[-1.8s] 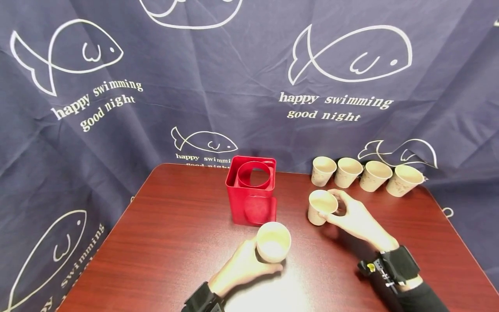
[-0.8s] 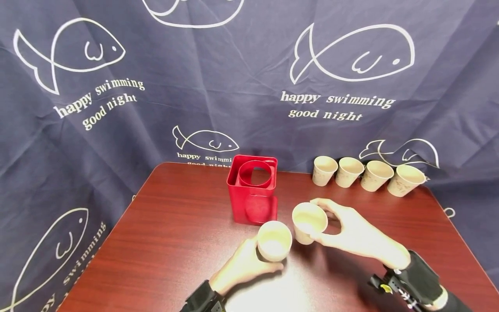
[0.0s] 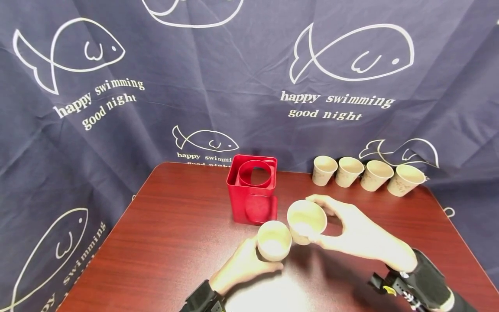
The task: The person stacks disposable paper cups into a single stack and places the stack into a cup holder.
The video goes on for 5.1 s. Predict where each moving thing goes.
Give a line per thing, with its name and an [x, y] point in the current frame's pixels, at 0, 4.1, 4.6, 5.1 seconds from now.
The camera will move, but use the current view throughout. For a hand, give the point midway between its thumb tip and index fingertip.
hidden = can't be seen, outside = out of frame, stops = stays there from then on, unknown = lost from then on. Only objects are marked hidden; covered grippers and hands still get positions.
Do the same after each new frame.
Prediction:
paper cup: [306, 222] hidden hidden [274, 240]

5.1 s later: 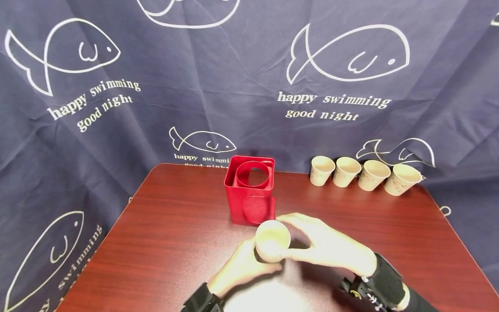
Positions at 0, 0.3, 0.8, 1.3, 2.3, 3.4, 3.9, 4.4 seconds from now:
paper cup: [402, 179] [402, 179] [402, 179] [402, 179] [401, 180] [401, 183] [403, 188] [385, 190]
right hand: [276, 239] [296, 222] [346, 183] [393, 166] [410, 169] [414, 180] [413, 183] [390, 190]

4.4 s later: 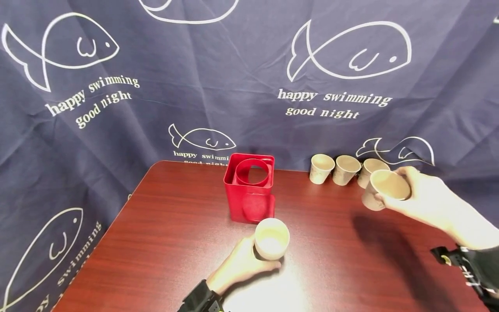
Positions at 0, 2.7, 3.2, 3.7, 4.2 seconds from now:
paper cup: [385, 189] hidden [274, 234] stops

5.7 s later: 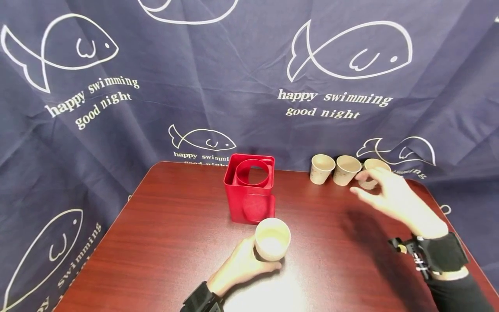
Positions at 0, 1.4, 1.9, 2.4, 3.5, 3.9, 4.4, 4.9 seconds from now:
paper cup: [373, 171] [373, 171] [371, 175] [370, 176] [384, 178] [384, 177] [377, 177] [362, 181]
right hand: [355, 186] [386, 165] [379, 168] [377, 171] [392, 174] [393, 174] [385, 175] [371, 179]

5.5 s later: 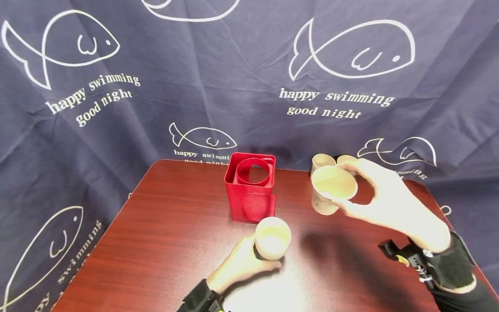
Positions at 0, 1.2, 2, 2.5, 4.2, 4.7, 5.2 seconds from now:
paper cup: [332, 189] [281, 210] [277, 218] [273, 225] [273, 237] stops
right hand: [335, 187] [283, 211] [277, 220] [274, 227] unknown

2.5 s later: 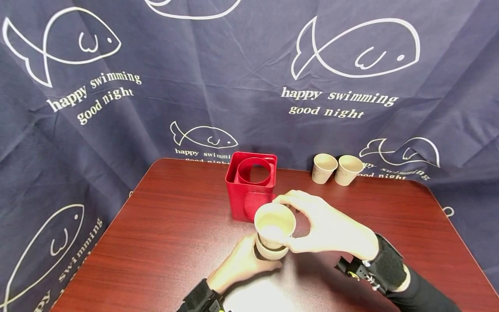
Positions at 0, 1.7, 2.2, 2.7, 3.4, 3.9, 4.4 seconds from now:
paper cup: [274, 225] [274, 237] stops

